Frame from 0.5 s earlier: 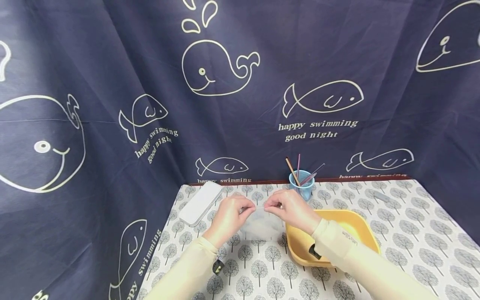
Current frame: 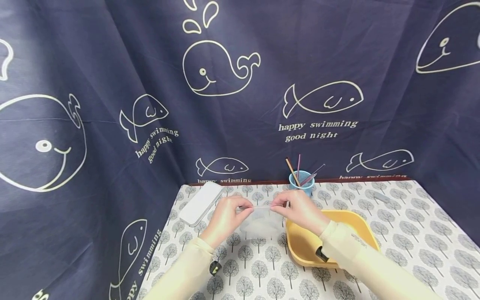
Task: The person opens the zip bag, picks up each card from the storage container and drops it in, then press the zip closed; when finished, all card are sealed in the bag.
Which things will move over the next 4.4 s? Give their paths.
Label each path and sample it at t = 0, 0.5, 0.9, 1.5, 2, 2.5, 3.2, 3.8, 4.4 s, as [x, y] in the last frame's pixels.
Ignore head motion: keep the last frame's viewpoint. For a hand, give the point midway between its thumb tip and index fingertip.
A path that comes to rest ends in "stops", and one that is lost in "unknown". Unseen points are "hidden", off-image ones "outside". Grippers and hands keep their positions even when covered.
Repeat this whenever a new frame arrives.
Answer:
clear zip bag with white cards: [262, 223] [263, 223] [262, 223] [261, 222] [261, 223] [258, 221] [255, 234] [256, 229] [258, 235]
left hand: [258, 209] [254, 209] [253, 209] [247, 206] [245, 205] [242, 206] [240, 213] [242, 206] [248, 212]

